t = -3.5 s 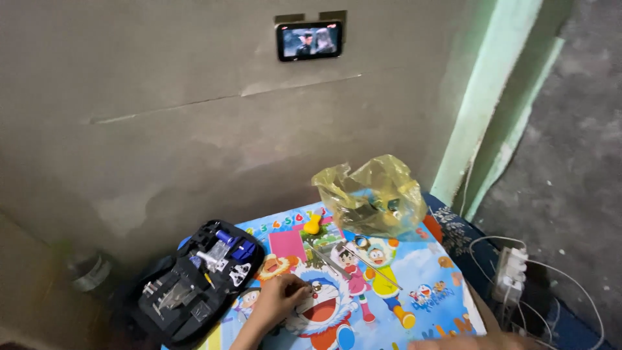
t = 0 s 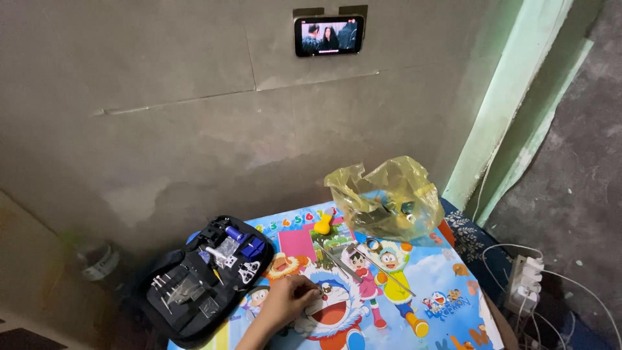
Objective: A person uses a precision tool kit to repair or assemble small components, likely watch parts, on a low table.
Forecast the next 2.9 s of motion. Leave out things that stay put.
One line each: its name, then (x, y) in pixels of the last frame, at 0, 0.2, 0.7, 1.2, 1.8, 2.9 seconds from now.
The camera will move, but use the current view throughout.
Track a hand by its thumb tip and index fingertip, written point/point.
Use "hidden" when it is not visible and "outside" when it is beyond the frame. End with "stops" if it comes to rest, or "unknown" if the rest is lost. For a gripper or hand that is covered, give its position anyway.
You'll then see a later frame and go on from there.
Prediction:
left hand: (317, 292)/(317, 293) (318, 292)/(318, 291) (319, 292)/(319, 291) (305, 275)/(306, 279) (313, 290)/(315, 289) (323, 293)/(324, 304)

